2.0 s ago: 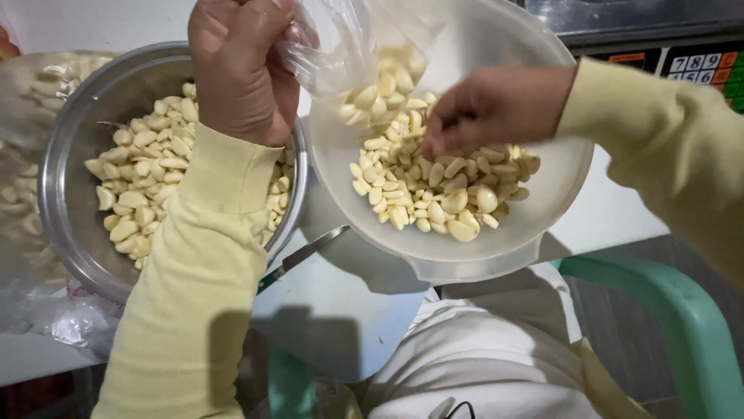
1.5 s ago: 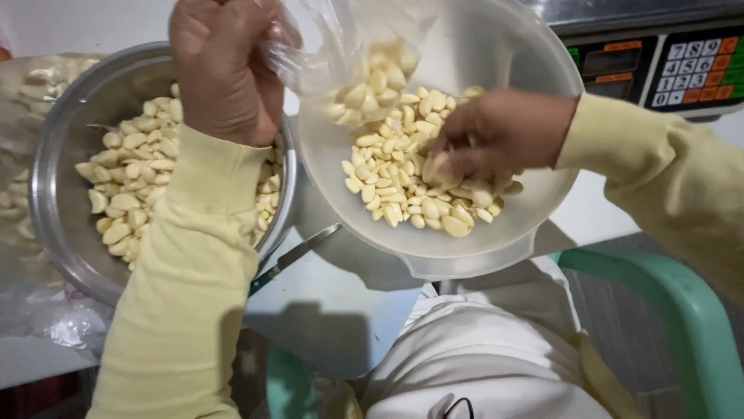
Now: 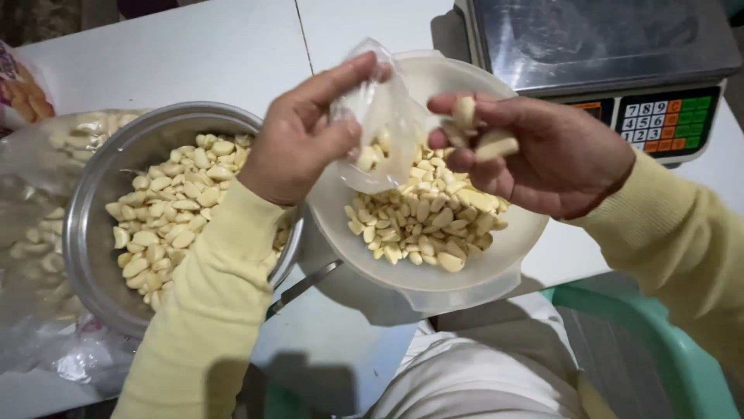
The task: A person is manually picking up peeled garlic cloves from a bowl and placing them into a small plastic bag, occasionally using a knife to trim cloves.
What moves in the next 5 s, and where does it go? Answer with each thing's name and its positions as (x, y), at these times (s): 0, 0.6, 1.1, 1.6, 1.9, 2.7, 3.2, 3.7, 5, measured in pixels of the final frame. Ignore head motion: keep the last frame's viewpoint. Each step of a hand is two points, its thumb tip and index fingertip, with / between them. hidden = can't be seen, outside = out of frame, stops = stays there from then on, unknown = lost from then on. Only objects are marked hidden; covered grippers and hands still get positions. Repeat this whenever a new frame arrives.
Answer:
small clear plastic bag: (378, 126) (365, 124) (369, 129) (368, 126) (362, 128) (358, 123) (363, 125) (359, 124) (367, 114)
handful of peeled garlic cloves: hidden hidden hidden hidden hidden (432, 157) (431, 172) (431, 188) (436, 105)
left hand: (357, 128)/(374, 58) (353, 117)/(360, 51) (316, 87)/(309, 100) (310, 86)/(312, 95) (311, 87)/(298, 103) (299, 81)/(294, 82) (301, 82)/(293, 94) (305, 82)/(306, 96) (360, 109)/(371, 43)
right hand: (479, 108)/(435, 109) (378, 116)/(357, 95) (435, 205)/(429, 205) (418, 175)/(404, 170) (414, 187)/(403, 189) (437, 154)/(416, 159) (434, 172)/(421, 171) (444, 196)/(433, 185) (454, 39)/(393, 77)

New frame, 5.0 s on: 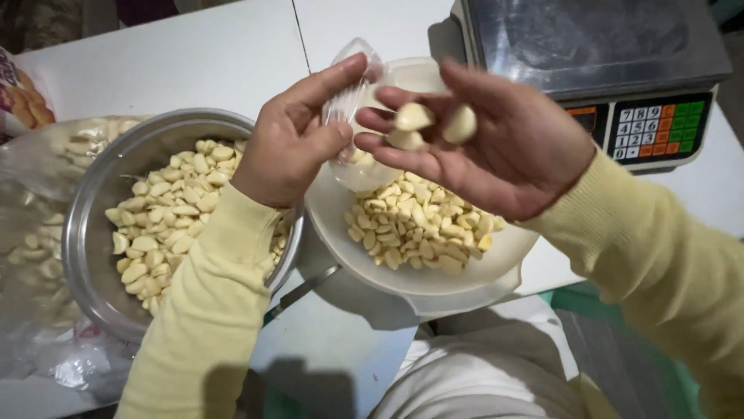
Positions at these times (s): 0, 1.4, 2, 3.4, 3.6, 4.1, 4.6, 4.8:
small clear plastic bag: (358, 130) (354, 149) (354, 154) (356, 156) (355, 154) (357, 157) (353, 152) (352, 152)
handful of peeled garlic cloves: hidden (434, 175) hidden hidden (397, 211) (399, 211) (401, 211) (393, 196)
left hand: (351, 125)/(361, 61) (307, 106)/(296, 125) (311, 110)/(288, 123) (312, 109)/(288, 118) (310, 111)/(292, 125) (314, 116)/(293, 125) (311, 111)/(306, 133) (309, 112)/(303, 131)
right hand: (441, 61)/(383, 97) (436, 183)/(423, 181) (381, 244)/(375, 240) (379, 263)/(366, 259) (391, 197)/(385, 208) (398, 254)/(404, 244) (372, 205)/(382, 222) (376, 244)/(374, 228)

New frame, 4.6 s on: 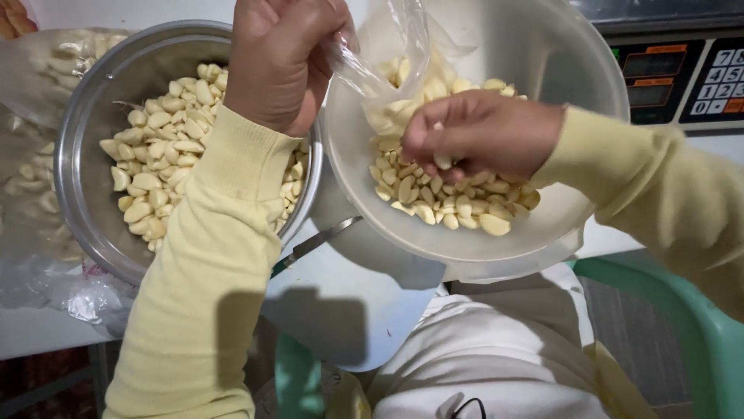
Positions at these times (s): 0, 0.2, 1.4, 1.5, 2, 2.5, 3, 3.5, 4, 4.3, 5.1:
small clear plastic bag: (395, 70) (394, 69) (403, 86) (404, 83) (401, 70) (399, 59) (397, 52) (407, 55) (400, 60) (401, 64) (398, 73)
handful of peeled garlic cloves: (442, 151) (435, 132) (392, 16) (390, 13) hidden hidden hidden hidden hidden hidden hidden
left hand: (345, 8)/(339, 39) (344, 9)/(335, 36) (375, 22)/(381, 5) (374, 22)/outside (365, 16)/outside (357, 14)/outside outside (338, 4)/outside (342, 3)/(329, 14) (343, 7)/outside (349, 15)/(324, 28)
right hand: (408, 142)/(418, 163) (405, 190)/(402, 171) (388, 19)/(388, 37) (392, 23)/(391, 41) (403, 21)/(386, 10) outside (506, 163)/(505, 135) (496, 133)/(480, 122) (516, 47)/(516, 71) (452, 112)/(445, 111) (436, 184)/(441, 181)

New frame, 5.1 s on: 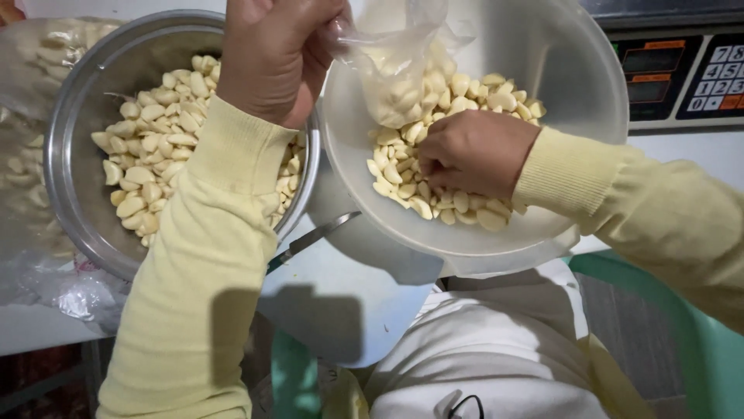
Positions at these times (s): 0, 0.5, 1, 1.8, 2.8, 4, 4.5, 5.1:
small clear plastic bag: (395, 64) (396, 57) (396, 58) (397, 61) (398, 59) (386, 57) (381, 41) (372, 110)
handful of peeled garlic cloves: hidden (416, 137) (413, 154) hidden (492, 174) (447, 37) hidden hidden
single peeled garlic clove: hidden hidden hidden hidden hidden outside outside (490, 366)
left hand: (345, 4)/(320, 17) (345, 2)/(329, 25) outside/(319, 14) outside/(317, 14) outside (375, 40)/outside (335, 18)/outside (323, 289)/(328, 269)
right hand: (432, 179)/(438, 176) (391, 164)/(391, 167) (398, 139)/(393, 159) (432, 174)/(428, 163) (483, 195)/(466, 183) outside outside (496, 379)/(471, 351)

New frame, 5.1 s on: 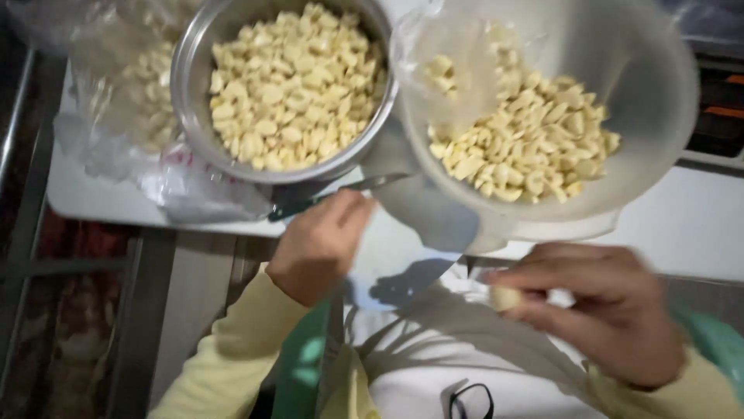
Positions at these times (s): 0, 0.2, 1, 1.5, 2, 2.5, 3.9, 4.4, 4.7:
green-handled knife: (337, 196) (337, 196) (380, 221) (387, 221) (387, 230) (390, 243) (340, 194) stops
single peeled garlic clove: (503, 297) (430, 280) (380, 237) (377, 243) (380, 247) (379, 249) hidden hidden hidden
left hand: (366, 217)/(374, 203) (328, 215)/(332, 193) (340, 248)/(356, 214) (362, 250)/(356, 218) (356, 251)/(358, 224) (367, 253)/(375, 226) (389, 193)/(382, 194) (406, 50)/(426, 43) (440, 2)/(463, 1)
right hand: (506, 309)/(489, 282) (434, 292)/(425, 285) (386, 242)/(382, 233) (385, 245)/(379, 237) (387, 246)/(388, 244) (386, 253)/(389, 244) (527, 242)/(501, 258) (509, 177)/(500, 167) (504, 171)/(480, 169)

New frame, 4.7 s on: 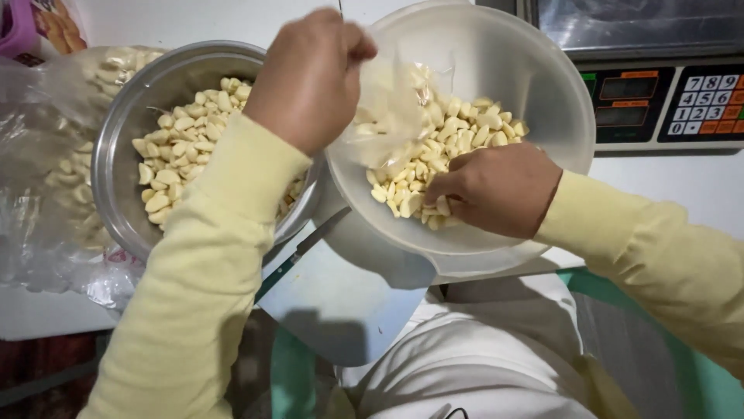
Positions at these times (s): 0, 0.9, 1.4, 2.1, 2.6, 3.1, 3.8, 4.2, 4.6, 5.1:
small clear plastic bag: (386, 111) (403, 76) (407, 69) (405, 80) (402, 87) (396, 87) (400, 81) (403, 76) stops
handful of peeled garlic cloves: (443, 205) (479, 150) (490, 105) (412, 63) hidden hidden hidden hidden hidden hidden
handful of peeled garlic cloves: hidden hidden hidden hidden (464, 205) (506, 109) (478, 149) (471, 50) hidden hidden
left hand: (349, 58)/(371, 53) (398, 36)/outside (399, 36)/outside (395, 58)/outside (376, 41)/(350, 53) (374, 38)/(349, 48) (378, 36)/(369, 23) (393, 52)/outside (380, 41)/outside (375, 35)/(369, 5)
right hand: (453, 197)/(431, 198) (488, 149)/(466, 136) (501, 104)/(477, 103) (425, 41)/(414, 46) (457, 216)/(453, 206) (496, 124)/(483, 130) (488, 154)/(469, 153) (473, 49)/(443, 28) (436, 71)/(402, 40) (513, 161)/(481, 131)

